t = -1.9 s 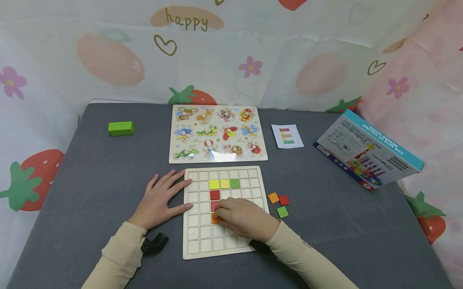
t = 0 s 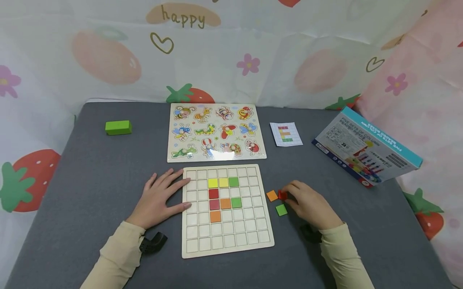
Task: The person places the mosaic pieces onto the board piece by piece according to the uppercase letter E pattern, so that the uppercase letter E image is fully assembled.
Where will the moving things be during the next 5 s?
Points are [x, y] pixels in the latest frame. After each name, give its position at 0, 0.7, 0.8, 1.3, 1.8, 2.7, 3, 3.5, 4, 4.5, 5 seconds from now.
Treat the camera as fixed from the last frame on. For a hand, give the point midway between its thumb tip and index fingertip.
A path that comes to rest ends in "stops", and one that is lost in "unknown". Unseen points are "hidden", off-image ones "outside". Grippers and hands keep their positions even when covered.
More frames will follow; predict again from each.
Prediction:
red square mosaic tile: [282, 195] [270, 196] [265, 200] [230, 218] [218, 230] stops
green square mosaic tile: [281, 210] [281, 210] [281, 210] [281, 210] [281, 210] [281, 210] [282, 209] [282, 209] [282, 205] [251, 215] [232, 225]
right hand: [277, 194] [266, 198] [260, 201] [231, 216] [218, 227] [221, 222] [251, 203] [273, 205] [274, 202] [250, 214] [231, 223]

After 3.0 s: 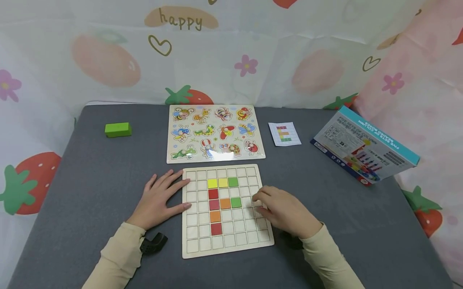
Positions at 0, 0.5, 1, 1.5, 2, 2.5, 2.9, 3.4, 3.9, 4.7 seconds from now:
green square mosaic tile: [281, 209] [281, 208] [282, 205] [251, 214] [232, 225] [228, 228] stops
right hand: [250, 203] [273, 204] [273, 202] [249, 213] [231, 223] [227, 225] [226, 225] [250, 206] [268, 198] [265, 192]

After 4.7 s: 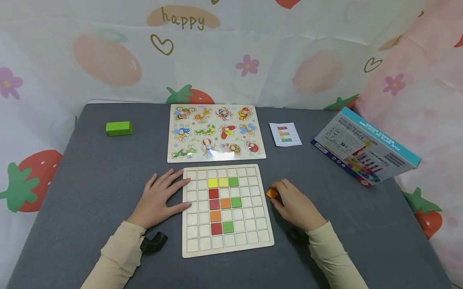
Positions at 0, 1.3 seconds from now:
orange square mosaic tile: [272, 193] [242, 227]
right hand: [266, 192] [239, 223]

